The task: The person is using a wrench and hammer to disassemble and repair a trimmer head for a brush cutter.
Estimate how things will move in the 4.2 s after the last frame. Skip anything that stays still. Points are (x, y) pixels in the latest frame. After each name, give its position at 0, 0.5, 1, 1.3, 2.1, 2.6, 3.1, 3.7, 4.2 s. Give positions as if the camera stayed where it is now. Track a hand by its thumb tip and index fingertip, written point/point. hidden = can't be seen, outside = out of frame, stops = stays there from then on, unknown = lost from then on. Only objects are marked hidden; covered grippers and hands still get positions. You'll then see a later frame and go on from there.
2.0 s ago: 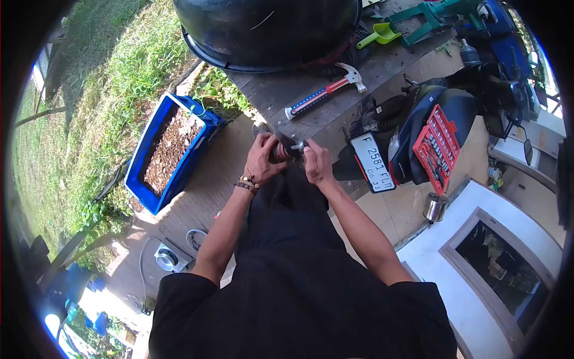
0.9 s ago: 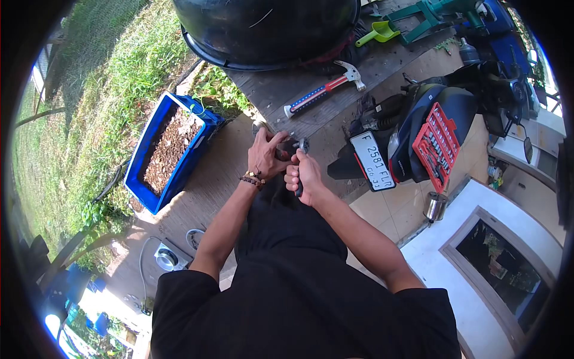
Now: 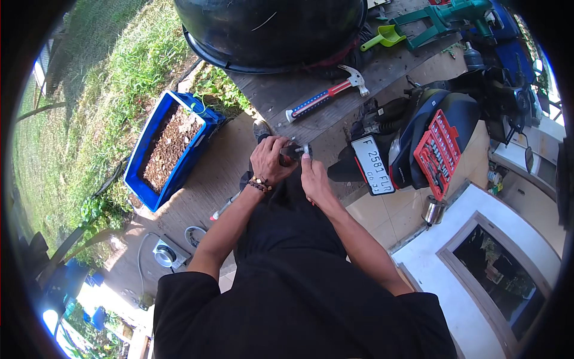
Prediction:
right hand: (305, 152)/(302, 174) (308, 151)/(304, 165) (306, 154)/(314, 157) (303, 159)/(302, 167) (295, 178)/(296, 170) (291, 176)/(295, 168) (298, 168)/(302, 164) (307, 156)/(305, 167) (312, 164)/(315, 165)

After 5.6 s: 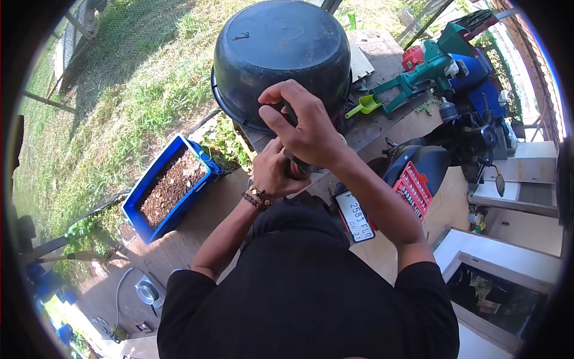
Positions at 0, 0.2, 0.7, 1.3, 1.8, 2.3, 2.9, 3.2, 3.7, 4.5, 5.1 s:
ratchet wrench with red and black handle: (290, 117) (307, 128) (344, 154) (334, 108) (358, 123) (331, 146) (323, 108) (337, 120) (367, 144) (338, 138) (341, 147)
brush cutter trimmer head with metal blade and shaft: (297, 165) (298, 156) (299, 132) (311, 139) (311, 112) (286, 130) (297, 144) (310, 142) (321, 122) (313, 136) (306, 150)
left hand: (303, 176)/(300, 150) (302, 157)/(302, 143) (314, 142)/(307, 123) (328, 152)/(321, 129) (324, 131)/(319, 112) (307, 140)/(298, 119) (314, 155)/(308, 128) (332, 152)/(322, 125) (331, 131)/(328, 111) unknown
right hand: (263, 126)/(267, 105) (265, 151)/(268, 140) (358, 169)/(359, 167) (327, 54)/(318, 63) (306, 160)/(303, 129) (341, 153)/(347, 150) (309, 58)/(311, 65) (285, 73)/(288, 81) (334, 184)/(345, 175) (349, 112)/(346, 111) (349, 128)/(348, 130)

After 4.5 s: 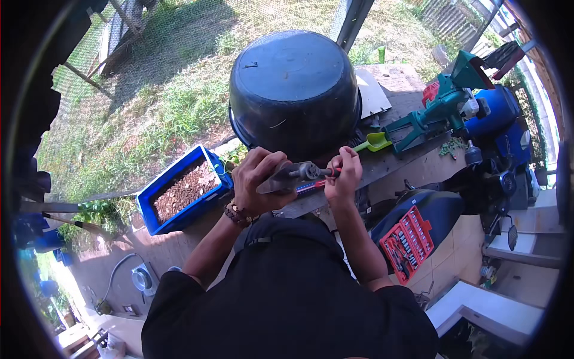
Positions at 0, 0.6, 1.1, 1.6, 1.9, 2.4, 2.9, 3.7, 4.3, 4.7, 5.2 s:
ratchet wrench with red and black handle: (328, 172) (326, 181) (340, 166) (298, 178) (304, 174) (325, 189) hidden hidden (309, 163) (302, 179) (294, 196)
brush cutter trimmer head with metal blade and shaft: (293, 166) (280, 177) (295, 191) (306, 184) (312, 160) (307, 165) hidden hidden (281, 212) (290, 193) (301, 172)
right hand: (343, 147)/(341, 147) (336, 163)/(336, 165) (345, 117)/(334, 126) (219, 115)/(245, 126) (212, 205)/(229, 178) (280, 215)/(280, 201) (325, 194)/(322, 180) (360, 172)/(339, 179) (279, 86)/(270, 109) (180, 149)/(205, 156) (212, 229)/(231, 220)

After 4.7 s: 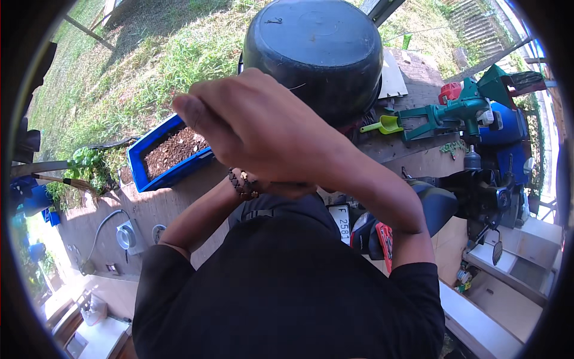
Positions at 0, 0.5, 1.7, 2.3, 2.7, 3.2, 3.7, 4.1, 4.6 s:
ratchet wrench with red and black handle: (325, 152) (311, 169) (336, 156) (351, 160) (343, 141) (329, 110) (341, 114) (334, 131) (327, 143)
brush cutter trimmer head with metal blade and shaft: (304, 164) (317, 143) (310, 123) (303, 171) (306, 162) (311, 153) (313, 124) (314, 107) (307, 117)
left hand: (314, 177)/(327, 150) (326, 142)/(331, 128) (315, 130)/(314, 106) (306, 175)/(312, 150) (315, 192)/(325, 164) (319, 165)/(326, 138) (325, 129)/(331, 100) (321, 113)/(318, 93) (312, 123)/(309, 104)
right hand: (185, 100)/(215, 112) (213, 201)/(235, 190) (322, 175)/(329, 153) (354, 149)/(355, 134) (344, 87)/(345, 81) (312, 56)/(305, 51) (258, 92)/(284, 109) (302, 152)/(303, 148) (329, 153)/(320, 148)

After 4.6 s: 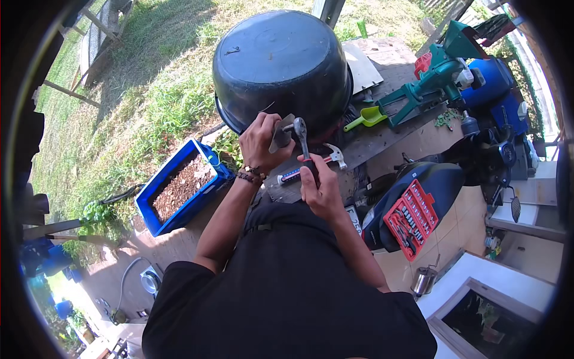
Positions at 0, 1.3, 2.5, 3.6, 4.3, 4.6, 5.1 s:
ratchet wrench with red and black handle: (306, 153) (322, 145) (289, 164) (302, 125) (294, 139) (321, 140) (289, 183)
brush cutter trimmer head with metal blade and shaft: (282, 134) (281, 173) (291, 151) (288, 163) (283, 171) (292, 172) (299, 171)
left hand: (288, 138)/(280, 122) (286, 175)/(275, 154) (294, 168)/(287, 145) (291, 169)/(286, 145) (293, 174)/(287, 155) (295, 175)/(290, 153) (294, 175)/(297, 154)
right hand: (310, 162)/(301, 159) (320, 108)/(329, 117) (215, 200)/(234, 194) (277, 69)/(290, 84) (257, 84)/(275, 100) (315, 92)/(324, 105) (218, 233)/(242, 221)

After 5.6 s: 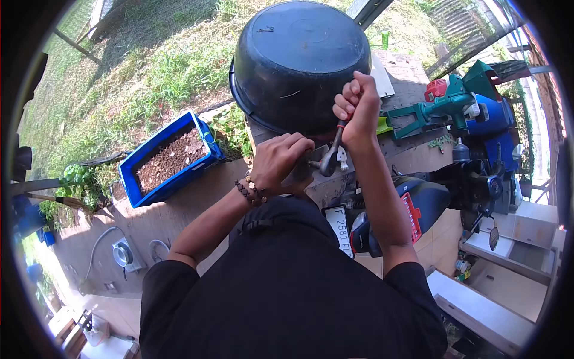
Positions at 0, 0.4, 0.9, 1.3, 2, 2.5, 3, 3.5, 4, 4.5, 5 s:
ratchet wrench with red and black handle: (339, 135) (332, 136) (321, 137) (321, 133) (320, 127) (317, 138) hidden hidden hidden hidden (342, 165)
brush cutter trimmer head with metal blade and shaft: (303, 167) (315, 159) (300, 168) (298, 167) (296, 165) (295, 167) (304, 154) (290, 178) (292, 175) (299, 173) (307, 172)
left hand: (302, 177)/(304, 154) (308, 165)/(309, 155) (306, 172)/(309, 152) (303, 174)/(308, 151) (301, 173)/(305, 148) (300, 175)/(304, 152) (299, 165)/(300, 149) (300, 173)/(304, 152) (307, 168)/(310, 146) (312, 182)/(313, 159) (313, 183)/(323, 158)
right hand: (341, 75)/(348, 94) (243, 200)/(265, 194) (308, 90)/(319, 109) (325, 67)/(327, 83) (313, 79)/(316, 89) (298, 81)/(297, 100) (228, 141)/(236, 157) (244, 118)/(253, 137) (275, 107)/(278, 117) (286, 116)/(279, 129) (300, 81)/(317, 117)

